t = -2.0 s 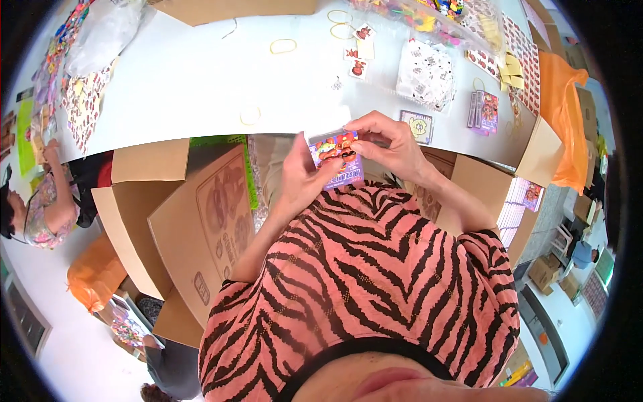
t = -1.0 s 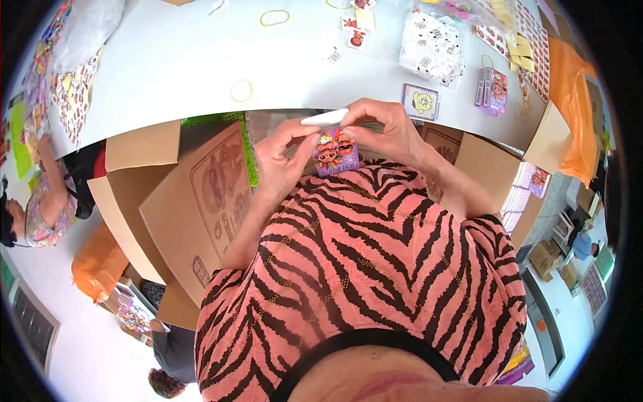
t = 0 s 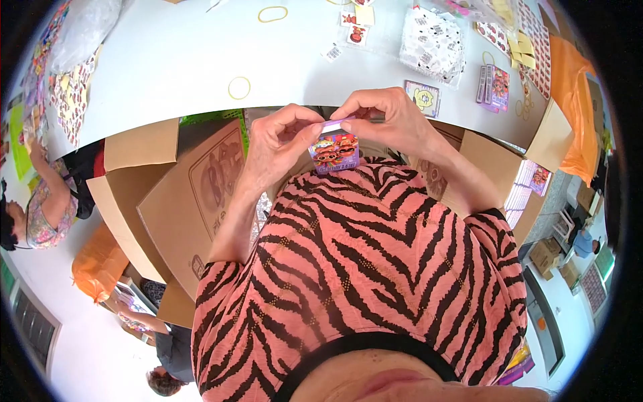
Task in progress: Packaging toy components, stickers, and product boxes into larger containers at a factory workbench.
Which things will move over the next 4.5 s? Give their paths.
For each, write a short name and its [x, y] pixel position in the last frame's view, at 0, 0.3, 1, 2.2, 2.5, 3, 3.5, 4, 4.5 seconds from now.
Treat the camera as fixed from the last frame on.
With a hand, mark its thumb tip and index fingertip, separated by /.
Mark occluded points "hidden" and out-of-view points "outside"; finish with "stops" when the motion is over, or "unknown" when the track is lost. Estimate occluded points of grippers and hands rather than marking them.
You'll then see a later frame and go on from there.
small purple toy box: [335, 148] [335, 148] [333, 139] [504, 100] stops
orange plastic bag: [574, 105] [574, 105] [574, 105] [574, 105] [574, 105] [574, 105] [574, 105] [576, 113] [558, 102]
large cardboard carton of purple boxes: [514, 184] [514, 184] [514, 184] [514, 184] [514, 184] [514, 184] [515, 212] [499, 179] [499, 179]
left hand: [318, 128]/[319, 123] [319, 130]/[320, 126] [318, 133]/[316, 114] [323, 119]/[328, 62] outside [506, 105]/[518, 90] [491, 65]/[502, 67] [472, 107]/[494, 92] [480, 122]/[513, 101]
right hand: [345, 127]/[335, 122] [350, 128]/[336, 122] [344, 144]/[334, 110] [512, 91]/[522, 84] [537, 102]/[545, 93] [539, 144]/[552, 139] [520, 140]/[540, 130] [582, 132]/[589, 131] [539, 86]/[538, 83]

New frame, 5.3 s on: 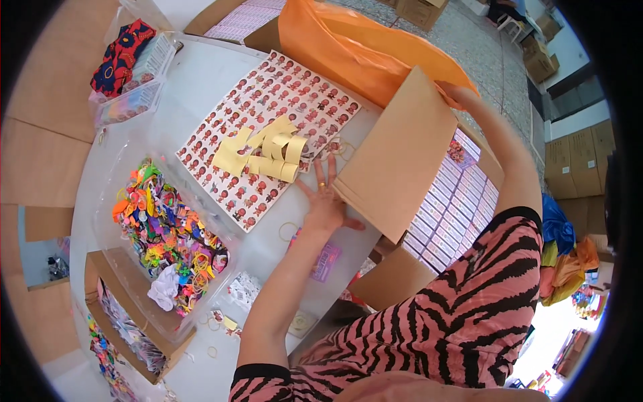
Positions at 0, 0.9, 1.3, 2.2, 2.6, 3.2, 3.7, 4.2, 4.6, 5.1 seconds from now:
large cardboard carton of purple boxes: [437, 201] [427, 206] [433, 209] [438, 209] [449, 222] [462, 174] stops
right hand: [427, 78]/[421, 82] [418, 79]/[414, 79] [431, 83]/[423, 80] [419, 65]/[414, 75] [461, 60]/[441, 71] [331, 137]/[339, 137] [355, 50]/[348, 45] [288, 26]/[284, 28] [287, 28]/[286, 28] [299, 26]/[297, 26]

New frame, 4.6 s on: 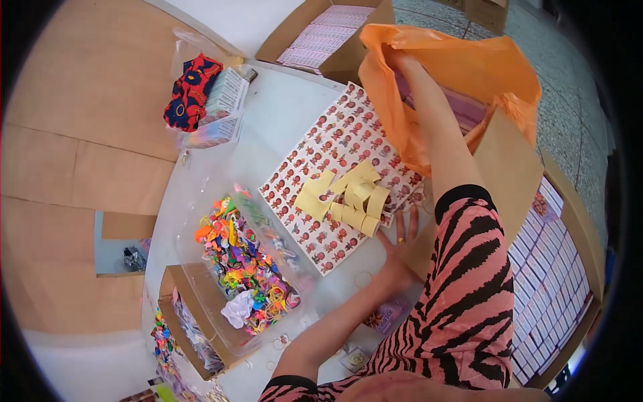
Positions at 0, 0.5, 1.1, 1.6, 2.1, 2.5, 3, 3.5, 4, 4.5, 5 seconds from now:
stack of flat purple box blanks: hidden hidden hidden hidden hidden [426, 30] [389, 294] [295, 380] [290, 385] [299, 378] [305, 385]
left hand: [433, 268]/[429, 221] [443, 269]/[443, 220] [443, 269]/[441, 221] [435, 269]/[432, 218] [431, 264]/[427, 217] [434, 275]/[438, 215] [360, 282]/[348, 245] [293, 400]/[283, 376] outside/[265, 381] [279, 393]/[280, 369] [305, 393]/[287, 376]
right hand: [369, 48]/[369, 47] [381, 45]/[380, 45] [383, 39]/[382, 37] [362, 42]/[357, 45] [357, 40]/[351, 42] [453, 43]/[442, 18] [420, 332]/[434, 285] [316, 381]/[309, 368] [292, 380]/[284, 361] [299, 370]/[294, 361] [304, 379]/[297, 363]

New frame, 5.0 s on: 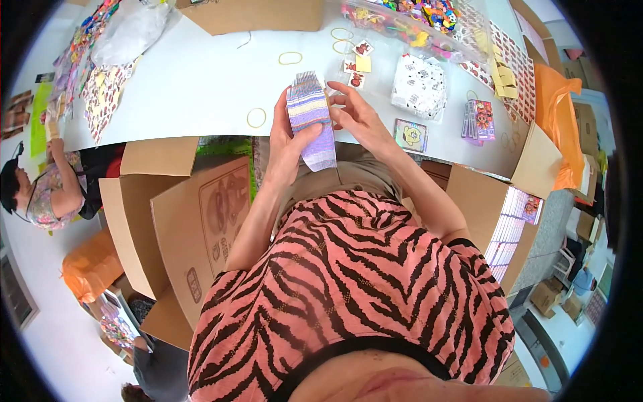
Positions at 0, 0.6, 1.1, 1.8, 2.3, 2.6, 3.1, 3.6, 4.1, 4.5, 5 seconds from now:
stack of flat purple box blanks: [311, 121] [328, 123] [337, 126] [326, 119] [322, 129] [329, 126] [273, 91] [253, 68] [259, 75] [272, 86] [254, 75]
left hand: [319, 127]/[293, 91] [342, 144]/[299, 92] [338, 148]/[300, 98] [326, 120]/[323, 112] [323, 116]/[321, 119] [335, 129]/[315, 123] [251, 89]/[267, 80] [224, 74]/[243, 61] [233, 81]/[250, 69] [257, 81]/[263, 81] [241, 67]/[243, 69]
right hand: [334, 108]/[327, 88] [329, 142]/[339, 88] [339, 135]/[344, 90] [362, 101]/[350, 71] [347, 122]/[343, 114] [367, 131]/[363, 124] [359, 149]/[362, 147] [323, 166]/[317, 158] [299, 88]/[294, 54] [287, 94]/[290, 82] [264, 91]/[275, 83]

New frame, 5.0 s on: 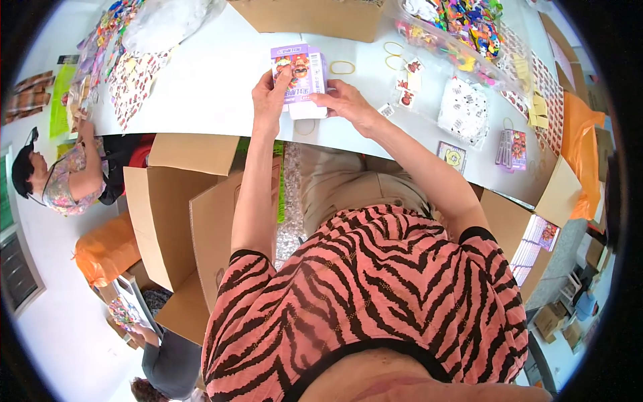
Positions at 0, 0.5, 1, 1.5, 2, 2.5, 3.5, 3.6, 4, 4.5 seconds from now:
stack of flat purple box blanks: [299, 79] [290, 78] [296, 72] [309, 60] [295, 66] [289, 69] [280, 70] stops
small purple toy box: hidden hidden hidden hidden hidden hidden [271, 61] [265, 58] [281, 71] [350, 115]
left hand: [287, 70]/[287, 71] [244, 78]/[273, 65] [291, 89]/[275, 71] [315, 84]/[272, 58] [296, 82]/[269, 72] [285, 79]/[263, 68] [286, 70]/[241, 49] [281, 68]/[234, 49] [266, 74]/[282, 41] [313, 110]/[369, 83]
right hand: [309, 97]/[318, 89] [332, 78]/[316, 62] [333, 73]/[312, 49] [332, 62]/[335, 35] [312, 60]/[312, 31] [304, 81]/[312, 57] [321, 100]/[314, 80] [323, 100]/[315, 79] [344, 76]/[336, 53] [398, 85]/[382, 34]

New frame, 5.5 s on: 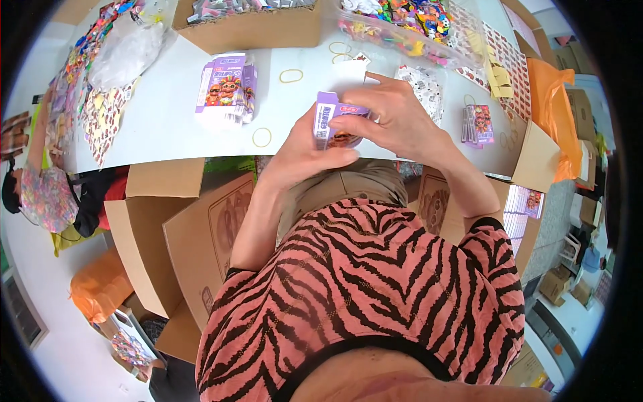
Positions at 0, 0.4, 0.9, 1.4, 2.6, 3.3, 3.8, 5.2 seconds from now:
small purple toy box: [340, 116] [331, 97] [342, 101] [336, 102] [340, 128] [334, 132] [337, 137] [331, 166]
left hand: [349, 148]/[348, 102] [356, 111]/[303, 74] [359, 116]/[331, 92] [356, 118]/[327, 97] [317, 129]/[301, 105] [321, 133]/[282, 87] [324, 138]/[299, 96] [302, 144]/[299, 117]
right hand: [338, 124]/[342, 115] [325, 107]/[331, 99] [342, 126]/[346, 99] [347, 117]/[363, 73] [359, 123]/[354, 101] [355, 124]/[338, 101] [356, 117]/[340, 103] [351, 134]/[338, 122]

